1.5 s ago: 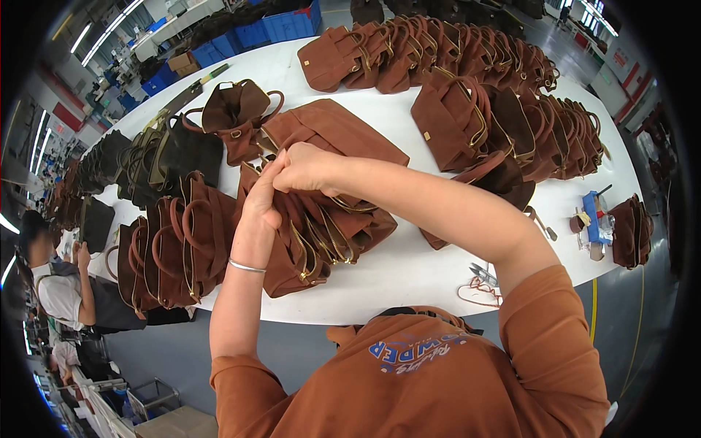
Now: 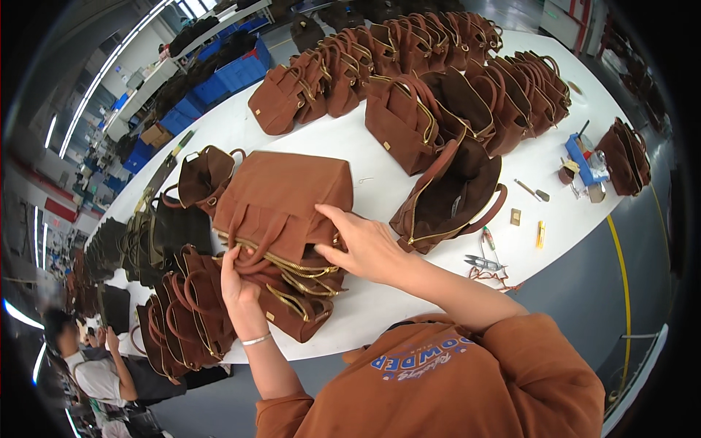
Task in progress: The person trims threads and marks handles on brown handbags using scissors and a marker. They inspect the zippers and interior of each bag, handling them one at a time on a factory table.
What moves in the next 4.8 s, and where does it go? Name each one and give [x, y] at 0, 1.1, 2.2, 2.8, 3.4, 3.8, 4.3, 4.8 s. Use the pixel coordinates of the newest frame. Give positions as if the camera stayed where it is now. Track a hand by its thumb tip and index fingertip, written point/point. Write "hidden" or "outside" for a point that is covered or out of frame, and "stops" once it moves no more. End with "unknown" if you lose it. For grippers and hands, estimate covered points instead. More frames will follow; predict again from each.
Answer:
bunch of brown handbags: [285, 230] [305, 256] [319, 250] [325, 262] [307, 275] [326, 318] [385, 344] [360, 352]
yellow lighter: [540, 234] [540, 234] [540, 234] [540, 234] [540, 234] [533, 233] [529, 227] [519, 228]
left hand: [236, 248]/[239, 247] [240, 294]/[243, 284] [240, 295]/[243, 287] [247, 301]/[248, 293] [256, 338]/[237, 316] [276, 393]/[276, 389] [355, 426]/[337, 402] [328, 431]/[303, 399]
right hand: [330, 243]/[331, 202] [378, 200]/[376, 197] [418, 201]/[417, 198] [420, 212]/[421, 210] [511, 223]/[505, 218] [531, 226]/[538, 218] [532, 233]/[530, 215] [517, 232]/[506, 228]

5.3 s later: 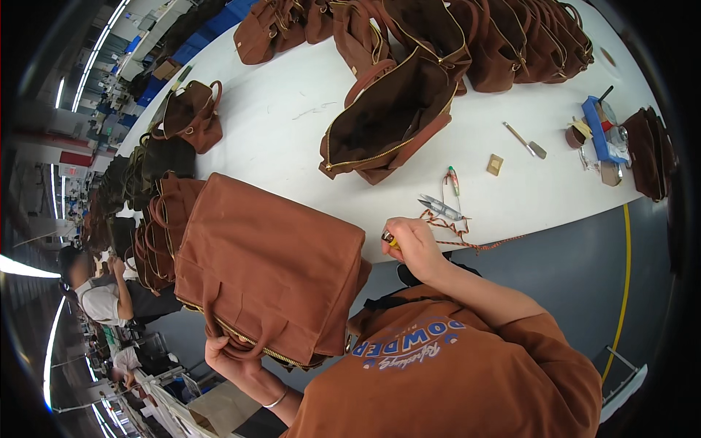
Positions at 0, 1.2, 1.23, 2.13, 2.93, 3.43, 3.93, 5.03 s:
bunch of brown handbags: [272, 268] [274, 272] [274, 272] [163, 173] [293, 4] outside hidden hidden
yellow lighter: [391, 241] hidden hidden [493, 190] stops
left hand: [221, 335]/[214, 313] [221, 329]/[216, 297] [220, 329]/[216, 298] [96, 302]/[79, 279] unknown
right hand: [392, 222]/[389, 251] [447, 188]/[445, 204] [457, 183]/[457, 197] [540, 192]/[546, 183] unknown

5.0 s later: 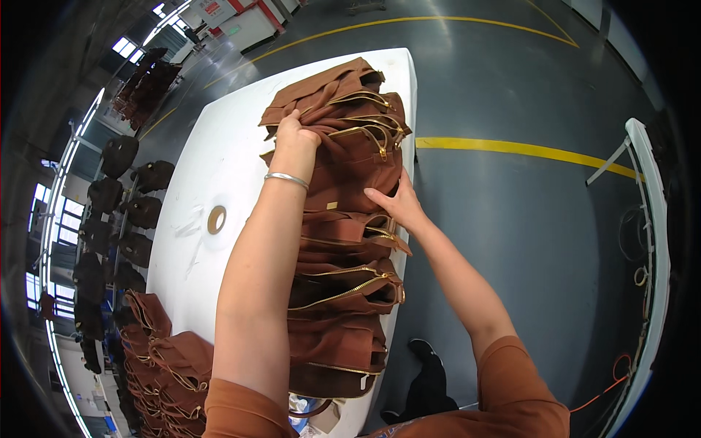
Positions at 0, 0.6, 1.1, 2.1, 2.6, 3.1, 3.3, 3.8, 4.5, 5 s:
bunch of brown handbags: [342, 137] [330, 136] [319, 139] [303, 145] [317, 151] [311, 170] [311, 170] [311, 170] [311, 170] hidden
left hand: [291, 111]/[298, 111] [291, 121]/[296, 122] [304, 119]/[310, 121] [292, 163]/[318, 166] outside unknown
right hand: [368, 196]/[399, 165] [375, 197]/[386, 158] [324, 77]/[327, 60] [315, 116]/[328, 108] [357, 55]/[360, 59] unknown

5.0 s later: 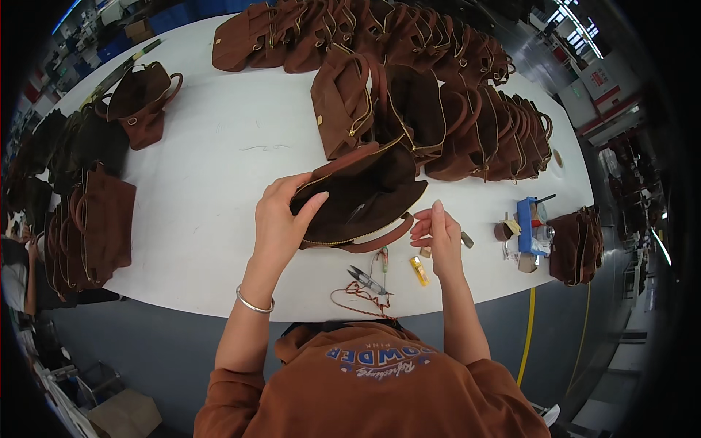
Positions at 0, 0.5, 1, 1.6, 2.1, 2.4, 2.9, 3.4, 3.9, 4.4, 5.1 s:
open brown handbag: [357, 197] [351, 206] [324, 225] [314, 229] [358, 236] [365, 244] [376, 238] stops
left hand: [321, 194]/[305, 177] [299, 178]/[294, 194] [252, 202]/[261, 227] [231, 231]/[250, 236] [280, 187]/[265, 167] [315, 153]/[298, 130] [213, 143]/[191, 141] [272, 185]/[248, 168] [225, 153]/[203, 150] [206, 217]/[180, 216] [234, 161]/[205, 162]
right hand: [436, 203]/[416, 219] [414, 215]/[402, 219] [401, 222]/[396, 237] [383, 215]/[375, 222] [422, 222]/[410, 221] [427, 221]/[417, 219] [431, 216]/[423, 213] [426, 212]/[424, 208] [420, 207]/[419, 204] stops

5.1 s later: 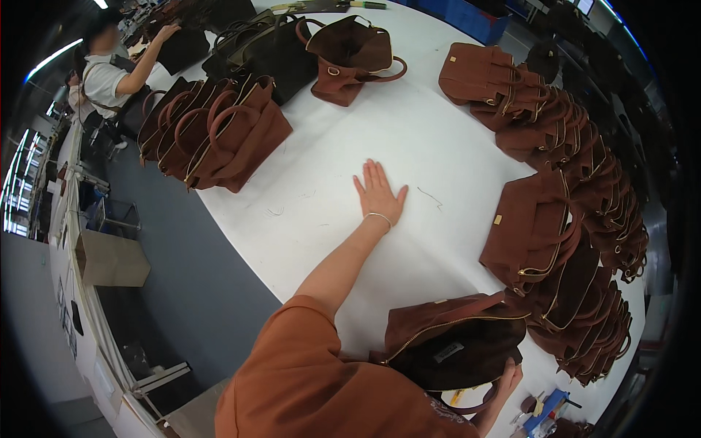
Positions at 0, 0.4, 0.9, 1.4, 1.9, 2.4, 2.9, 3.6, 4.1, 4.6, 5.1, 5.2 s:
open brown handbag: [455, 342] [453, 340] [460, 340] [453, 341] [456, 338] [458, 331] [462, 326] [477, 316] [484, 318] [488, 316] [478, 322] [476, 323]
left hand: [402, 188]/[375, 165] [294, 187]/[261, 179] [286, 186]/[259, 175] [334, 257]/[308, 224] [338, 187]/[327, 164] [341, 255]/[339, 234] [331, 290]/[317, 267] [301, 278]/[287, 260] [302, 289]/[306, 275] [298, 287]/[302, 279] [270, 294]/[268, 285] [270, 293]/[268, 284]
right hand: [509, 358]/[505, 348] [513, 351]/[508, 341] [515, 345]/[506, 339] [514, 345]/[505, 339] [514, 344]/[504, 338] [516, 341]/[505, 334] [516, 338]/[507, 328] [526, 336]/[518, 324] [531, 339]/[523, 323] [532, 339]/[525, 322] [526, 344]/[518, 331] [525, 345]/[519, 332]

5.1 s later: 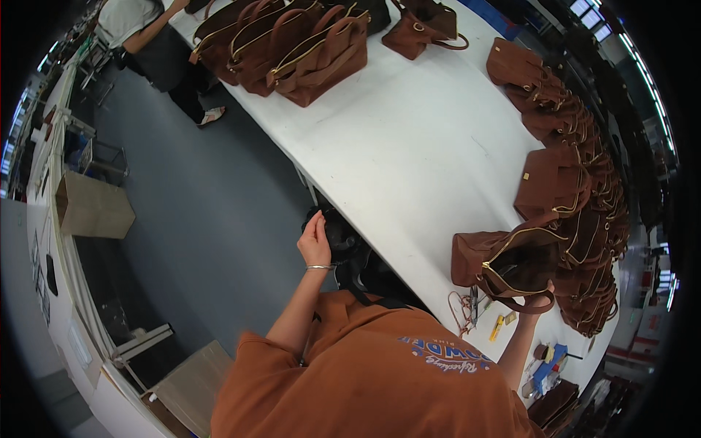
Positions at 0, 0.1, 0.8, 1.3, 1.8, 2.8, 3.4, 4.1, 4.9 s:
open brown handbag: [508, 263] [506, 264] [504, 257] [519, 261] [513, 242] [498, 264] [484, 262] [485, 290] [483, 292]
thread snips with orange cord: [473, 303] [473, 303] [473, 303] [473, 303] [473, 303] [473, 303] [473, 303] [504, 302] [536, 268]
awl with green and red handle: hidden hidden hidden hidden hidden [512, 305] [492, 286] [518, 287] [518, 287]
left hand: [321, 221]/[319, 211] [320, 221]/[318, 210] [300, 175]/[291, 171] [523, 219]/[517, 205] [516, 180]/[502, 180] [516, 228]/[515, 191] [528, 221]/[512, 221] [532, 243]/[517, 245] [513, 270]/[509, 261]
right hand: [550, 280]/[541, 272] [549, 282]/[541, 273] [542, 280]/[528, 276] [536, 278]/[524, 281] [529, 271]/[518, 284] [492, 306]/[483, 305] [483, 295]/[488, 299] [496, 310]/[501, 302] [531, 265]/[520, 261]

